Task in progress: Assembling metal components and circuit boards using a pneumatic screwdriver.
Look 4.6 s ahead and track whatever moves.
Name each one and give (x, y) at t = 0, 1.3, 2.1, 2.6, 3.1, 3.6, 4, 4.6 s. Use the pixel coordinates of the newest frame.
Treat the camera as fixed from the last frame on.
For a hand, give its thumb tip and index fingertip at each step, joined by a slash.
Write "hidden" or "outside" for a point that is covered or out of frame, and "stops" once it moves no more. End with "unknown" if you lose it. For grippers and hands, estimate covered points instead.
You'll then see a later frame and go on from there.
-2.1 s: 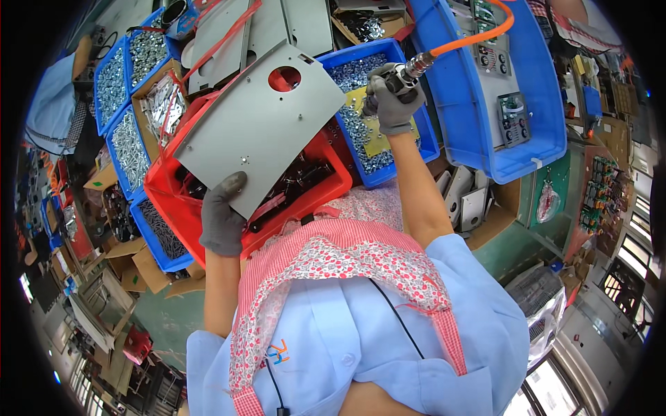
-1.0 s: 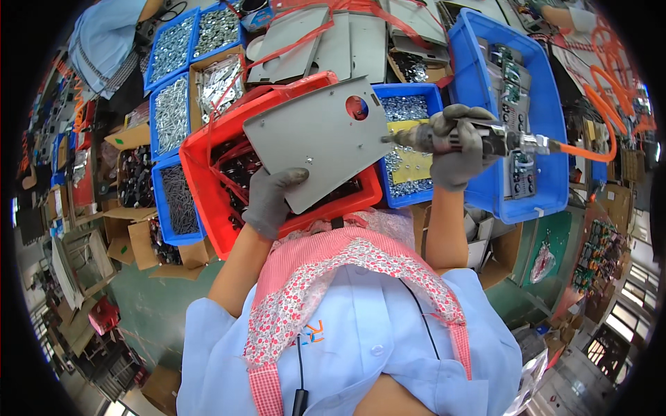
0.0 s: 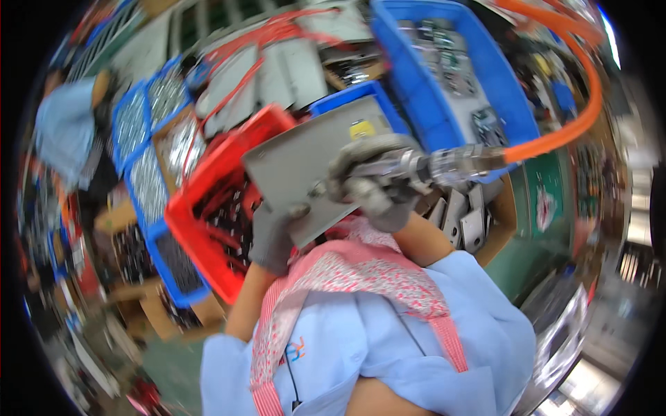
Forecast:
pneumatic screwdriver with orange hose: (383, 173) (419, 178) (363, 145) (371, 205) (417, 164) (417, 170) (410, 173) (395, 170)
gray metal plate with round hole: (231, 88) (230, 85) (266, 64) (385, 95) (351, 171) (358, 184) (349, 176) (332, 178)
small black knob: hidden hidden hidden hidden hidden hidden (285, 168) (316, 193)
left hand: (298, 207)/(300, 193) (239, 120)/(227, 112) (247, 123)/(248, 117) (335, 180)/(338, 160) (286, 187)/(284, 179) (284, 154)/(278, 152) (278, 162)/(286, 158) (263, 178)/(306, 172)
right hand: (347, 186)/(345, 160) (401, 174)/(401, 168) (349, 134)/(339, 132) (389, 127)/(351, 120) (398, 166)/(397, 154) (399, 174)/(402, 164) (396, 162)/(395, 156) (378, 159)/(377, 156)

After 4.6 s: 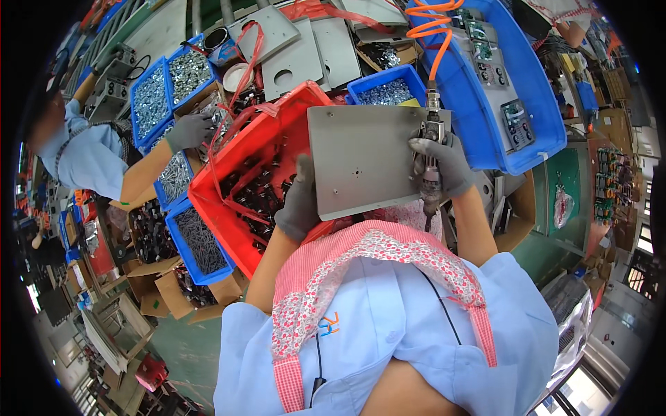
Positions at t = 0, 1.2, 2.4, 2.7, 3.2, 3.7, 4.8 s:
pneumatic screwdriver with orange hose: (432, 156) (434, 157) (450, 94) (446, 99) (445, 106) (459, 105) (462, 173)
gray metal plate with round hole: (373, 159) (377, 160) (310, 124) (318, 127) (314, 131) (328, 132) (366, 144)
left hand: (301, 156)/(343, 152) (342, 182)/(348, 165) (281, 177)/(279, 161) (288, 174)/(289, 159) (286, 176)/(286, 165) (315, 167)/(308, 153) (350, 183)/(349, 167)
right hand: (417, 144)/(414, 140) (415, 148)/(422, 147) (436, 88)/(443, 83) (431, 93)/(437, 87) (429, 102)/(438, 94) (483, 90)/(480, 75) (431, 176)/(443, 148)

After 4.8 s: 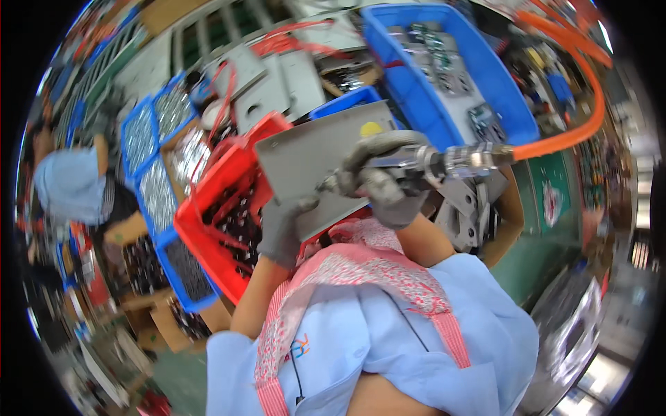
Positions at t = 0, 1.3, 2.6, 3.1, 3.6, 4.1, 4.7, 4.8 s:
pneumatic screwdriver with orange hose: (393, 170) (431, 170) (407, 153) (376, 161) (402, 186) (420, 189) (393, 176) (395, 179)
gray metal plate with round hole: (235, 71) (232, 73) (301, 90) (324, 161) (350, 192) (365, 186) (329, 176) (332, 177)
small black knob: hidden hidden hidden hidden hidden (301, 164) (316, 189) (319, 191)
left hand: (309, 202)/(309, 189) (249, 100)/(241, 93) (285, 149)/(286, 145) (329, 211)/(325, 205) (294, 175)/(289, 161) (292, 170)/(298, 165) (264, 180)/(306, 177) (273, 181)/(308, 179)
right hand: (363, 178)/(369, 149) (416, 165)/(418, 155) (393, 150)/(396, 143) (360, 149)/(364, 145) (389, 180)/(390, 179) (410, 178)/(407, 176) (379, 168)/(381, 162) (381, 170)/(384, 165)

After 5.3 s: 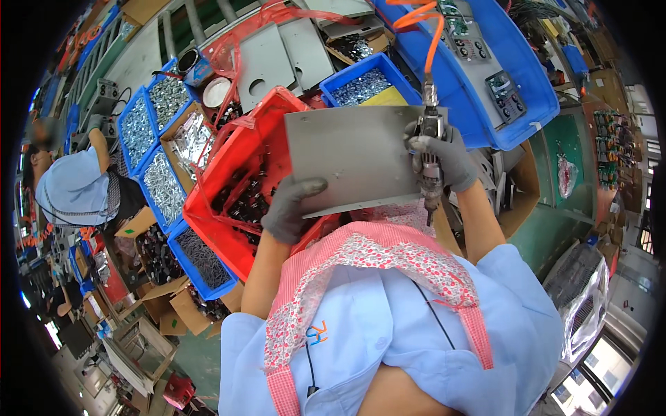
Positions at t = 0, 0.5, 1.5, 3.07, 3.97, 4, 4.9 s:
pneumatic screwdriver with orange hose: (430, 148) (451, 94) (427, 100) (454, 169) (463, 163) (460, 160) (436, 141)
gray metal plate with round hole: (359, 158) (288, 113) (301, 126) (352, 142) hidden hidden hidden
gray metal plate with round hole: (263, 64) (263, 64) (263, 64) (263, 64) (263, 64) (260, 62) (244, 44)
left hand: (317, 185)/(328, 168) (254, 180)/(258, 163) (278, 177)/(283, 166) (334, 192)/(332, 172) (319, 83)/(317, 76) (298, 75)/(295, 68) (253, 43)/(243, 42)
right hand: (417, 141)/(413, 134) (443, 80)/(446, 74) (413, 96)/(417, 87) (422, 177)/(419, 134) (449, 152)/(452, 140) (449, 148)/(451, 138) (425, 130)/(425, 122)

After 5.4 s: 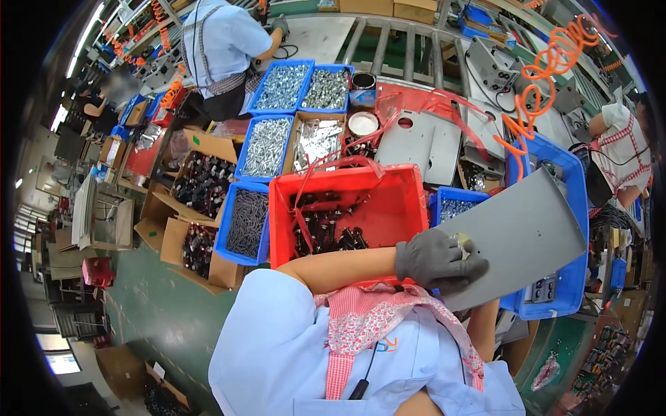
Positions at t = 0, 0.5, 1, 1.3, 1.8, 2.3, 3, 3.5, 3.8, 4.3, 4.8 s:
pneumatic screwdriver with orange hose: (496, 281) (501, 283) (491, 294) (488, 286) (487, 284) (476, 280) (475, 280) (505, 280) (531, 256) (505, 233) (498, 241)
gray metal plate with round hole: (508, 239) (459, 264) (450, 270) (446, 267) (444, 265) (431, 264) (437, 263) (443, 239) (403, 174) (404, 189) (404, 194)
small black knob: hidden hidden hidden (384, 208) (396, 228) hidden hidden hidden hidden hidden hidden
left hand: (460, 277)/(481, 259) (374, 231)/(372, 230) (355, 215)/(357, 207) (385, 216)/(385, 212) (401, 240)/(405, 232) (393, 270)/(403, 269) (401, 251)/(414, 254) (393, 242)/(400, 233) (356, 210)/(366, 199) (372, 224)/(381, 223) (370, 223)/(379, 216)
right hand: (499, 239)/(487, 231) (493, 275)/(496, 269) (487, 281)/(490, 275) (482, 277)/(484, 274) (483, 272)/(484, 267) (471, 266)/(472, 267) (469, 267)/(474, 269) (512, 263)/(510, 254) (532, 242)/(537, 237) (499, 224)/(505, 222) (488, 232)/(497, 228)

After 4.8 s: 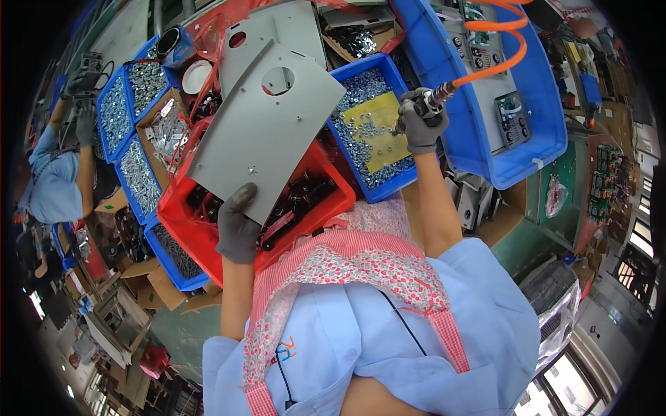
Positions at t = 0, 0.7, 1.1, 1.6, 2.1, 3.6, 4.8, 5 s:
pneumatic screwdriver with orange hose: (425, 106) (434, 173) (397, 219) (404, 261) (425, 265) (466, 211) (432, 194) (408, 177)
gray metal plate with round hole: (266, 128) (300, 148) (314, 166) (321, 174) (336, 176) hidden hidden hidden
gray metal plate with round hole: (248, 37) (248, 37) (248, 37) (248, 37) (248, 37) (249, 53) (319, 122) (310, 135)
left hand: (248, 191)/(256, 173) (289, 193)/(291, 172) (307, 209)/(307, 190) (314, 222)/(316, 196) (315, 226)/(321, 207) (294, 69)/(280, 68) (298, 196)/(297, 190) (302, 203)/(302, 199)
right hand: (406, 101)/(414, 91) (433, 171)/(439, 122) (388, 207)/(377, 184) (396, 251)/(394, 229) (380, 263)/(387, 247) (458, 198)/(465, 185) (414, 184)/(420, 174) (390, 173)/(395, 157)

